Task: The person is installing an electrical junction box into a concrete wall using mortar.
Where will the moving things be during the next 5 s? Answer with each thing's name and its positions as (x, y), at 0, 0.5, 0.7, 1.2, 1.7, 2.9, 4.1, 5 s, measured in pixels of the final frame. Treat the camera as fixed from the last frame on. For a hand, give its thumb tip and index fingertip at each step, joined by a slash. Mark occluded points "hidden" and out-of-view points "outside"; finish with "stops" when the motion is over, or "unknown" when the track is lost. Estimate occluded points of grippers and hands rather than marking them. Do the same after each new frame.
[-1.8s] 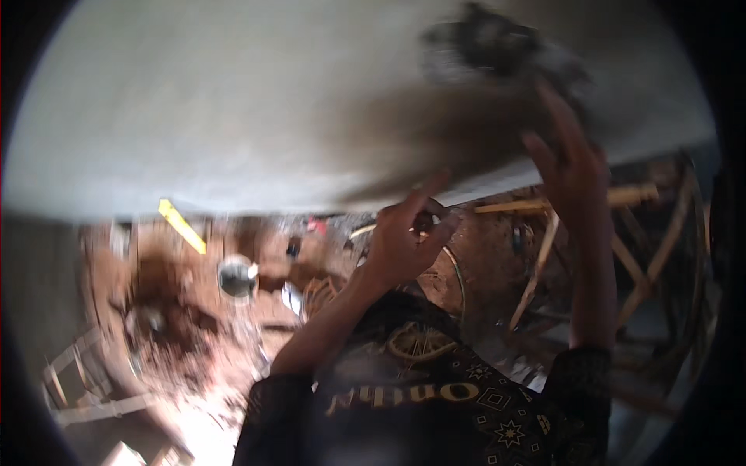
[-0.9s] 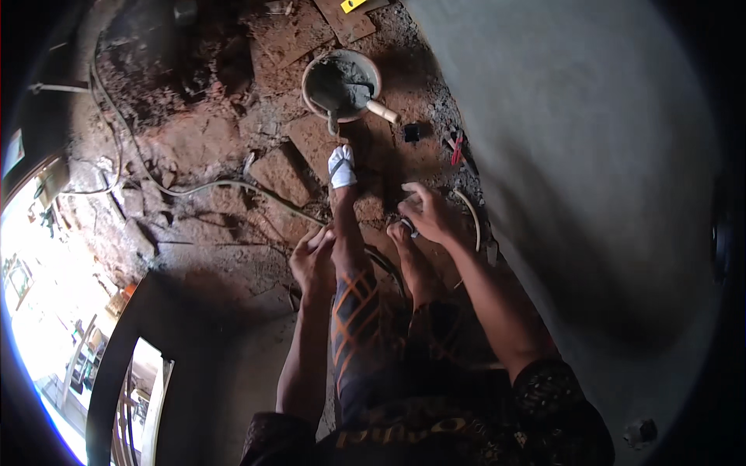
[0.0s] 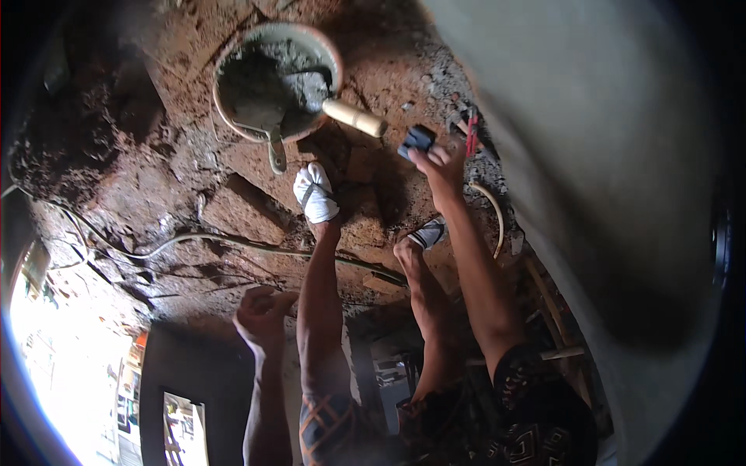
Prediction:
black plastic junction box: (417, 141) (517, 280) (532, 300) (513, 273) (559, 175) (480, 141) (455, 141) (466, 142)
left hand: (287, 291)/(274, 281) (490, 309)/(469, 264) (476, 309)/(475, 293) (491, 289)/(481, 226) (534, 211)/(555, 140) (457, 159)/(462, 108) (444, 143)/(452, 122) (432, 141)/(442, 123)
right hand: (413, 147)/(451, 130) (484, 308)/(577, 223) (502, 315)/(598, 271) (488, 272)/(572, 264) (541, 200)/(591, 184) (488, 162)/(511, 138) (468, 138)/(461, 119) (451, 156)/(480, 148)

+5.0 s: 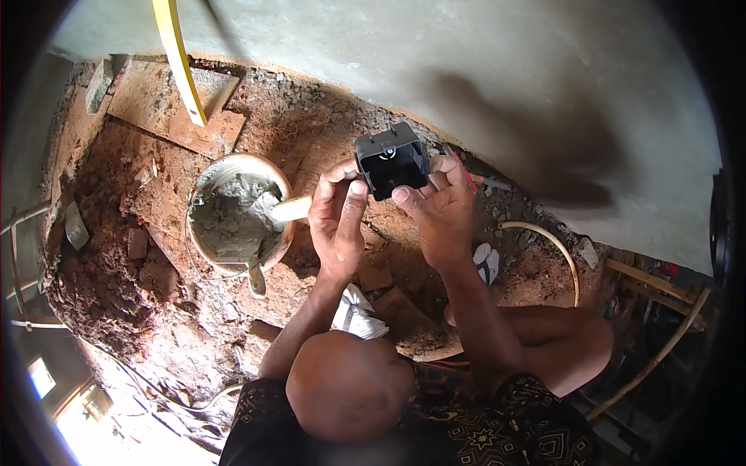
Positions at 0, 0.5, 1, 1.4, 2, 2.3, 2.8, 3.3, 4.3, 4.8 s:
black plastic junction box: (392, 161) (393, 160) (396, 162) (360, 213) (368, 241) (333, 228) (262, 234) (260, 252) (269, 243) (272, 243)
red utility knife: (467, 176) (467, 176) (467, 176) (467, 176) (455, 175) (370, 198) (305, 244) (272, 263) (271, 251) (267, 254)
left hand: (359, 184)/(360, 162) (369, 188)/(362, 162) (394, 203)/(361, 156) (389, 234)/(359, 181) (373, 282)/(362, 193) (323, 260)/(320, 181) (209, 256)/(237, 197) (226, 256)/(250, 208) (236, 244)/(261, 205) (241, 240)/(262, 207)
right hand: (394, 189)/(421, 161) (396, 188)/(424, 163) (424, 170)/(411, 153) (418, 189)/(411, 188) (452, 179)/(446, 161) (368, 251)/(355, 177) (318, 238)/(313, 215) (304, 267)/(310, 250) (297, 256)/(310, 233) (296, 259)/(314, 247)

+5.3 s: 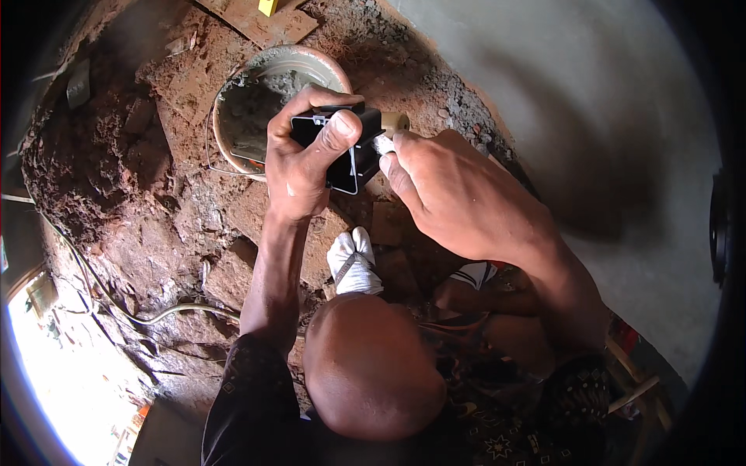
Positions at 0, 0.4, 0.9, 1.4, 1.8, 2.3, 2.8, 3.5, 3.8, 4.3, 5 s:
black plastic junction box: (345, 151) (342, 140) (340, 161) (337, 160) (333, 156) (341, 164) (352, 182) (360, 165) (365, 163) (226, 110) (373, 112)
red utility knife: (385, 144) (376, 134) (381, 160) (385, 177) (381, 174) (385, 186) (391, 198) (395, 183) (420, 183) (543, 148) (464, 132)
left hand: (353, 113)/(352, 99) (332, 102)/(340, 92) (366, 130)/(355, 101) (366, 141)/(371, 109) (379, 138)/(373, 108) (385, 144)/(373, 123) (391, 166)/(379, 133) (396, 139)/(384, 118) (398, 141)/(385, 115) (258, 72)/(270, 61) (302, 98)/(382, 50)
right hand: (387, 162)/(402, 162) (378, 156)/(392, 161) (383, 178)/(403, 181) (386, 196)/(413, 206) (395, 205)/(414, 196) (389, 208)/(408, 213) (397, 236)/(416, 224) (401, 224)/(425, 227) (417, 208)/(429, 201) (519, 166)/(507, 173) (398, 138)/(439, 90)

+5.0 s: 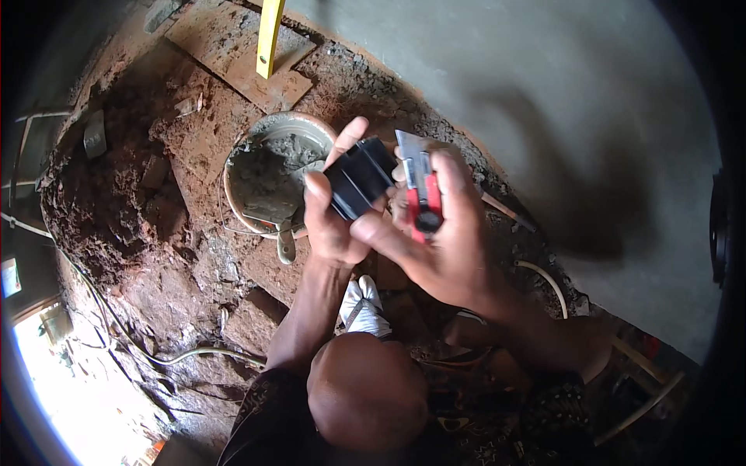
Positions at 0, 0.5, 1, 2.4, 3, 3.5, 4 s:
black plastic junction box: (360, 178) (354, 182) (365, 185) (363, 180) (315, 169) (341, 187) (340, 194)
red utility knife: (423, 198) (412, 190) (405, 193) (397, 194) (419, 209) (365, 226) (361, 243)
left hand: (298, 175)/(366, 117) (310, 135)/(368, 138) (339, 134)/(378, 154) (348, 153)/(359, 126) (244, 188)/(320, 112) (305, 232)/(346, 127) (323, 262)/(347, 137)
right hand: (379, 202)/(411, 154) (437, 198)/(434, 178) (435, 202)/(422, 171) (453, 212)/(433, 175) (424, 229)/(427, 211) (376, 244)/(388, 237) (381, 262)/(382, 233)

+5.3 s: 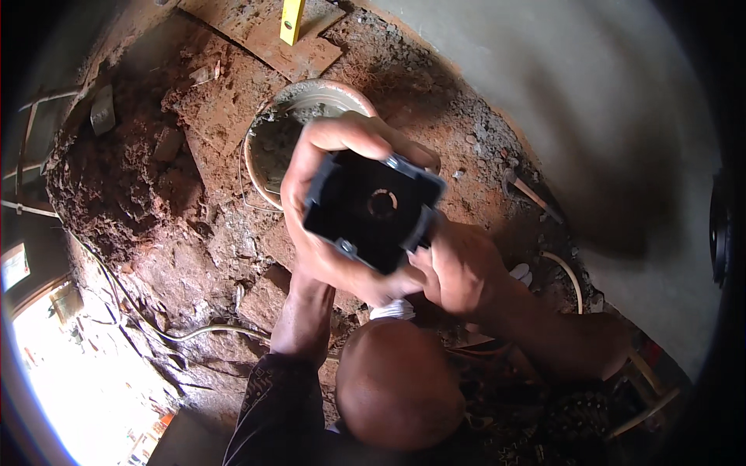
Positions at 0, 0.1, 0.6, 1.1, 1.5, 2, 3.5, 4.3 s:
black plastic junction box: (373, 210) (368, 191) (361, 171) (384, 183) (387, 183) (383, 181) (421, 180) (411, 212)
red utility knife: hidden hidden (435, 238) (437, 201) (433, 199) (420, 200) (484, 183) hidden
left hand: (413, 292)/(380, 135) (395, 263)/(367, 119) (303, 189)/(362, 120) (367, 211)/(376, 120) (380, 212)/(385, 126) (420, 229)/(387, 123) (387, 149)/(419, 138) (447, 222)/(412, 152)
right hand: (402, 251)/(407, 231) (401, 245)/(405, 217) (419, 243)/(419, 227) (422, 215)/(438, 210) (421, 210)/(435, 199) (422, 218)/(428, 189) (420, 209)/(434, 150) (468, 221)/(466, 186)

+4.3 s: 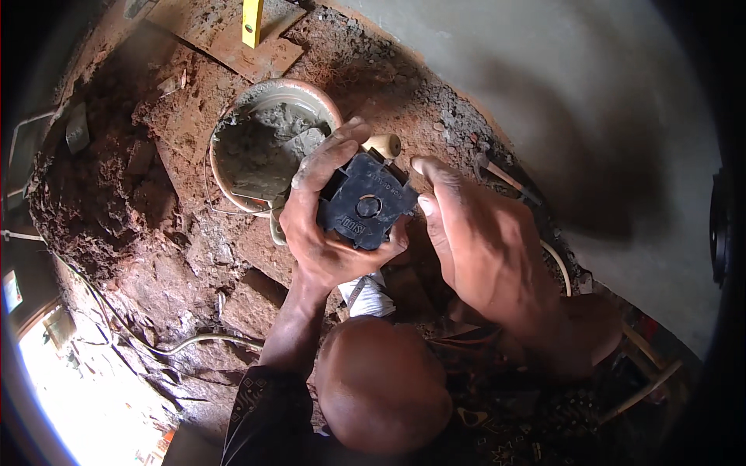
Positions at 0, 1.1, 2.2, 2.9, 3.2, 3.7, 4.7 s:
black plastic junction box: (366, 200) (370, 215) (361, 212) (355, 214) (357, 213) (366, 213) (376, 220)
red utility knife: hidden hidden hidden (400, 198) (427, 182) (449, 226) (456, 213)
left hand: (407, 209)/(361, 139) (400, 211)/(372, 160) (397, 217)/(363, 151) (396, 219)/(353, 152) (395, 215)/(357, 151) (405, 265)/(335, 164) (371, 273)/(373, 137)
right hand: (428, 205)/(423, 169) (412, 226)/(403, 179) (420, 237)/(407, 157) (405, 225)/(414, 195) (405, 207)/(416, 180) (399, 250)/(387, 211) (399, 248)/(397, 183)

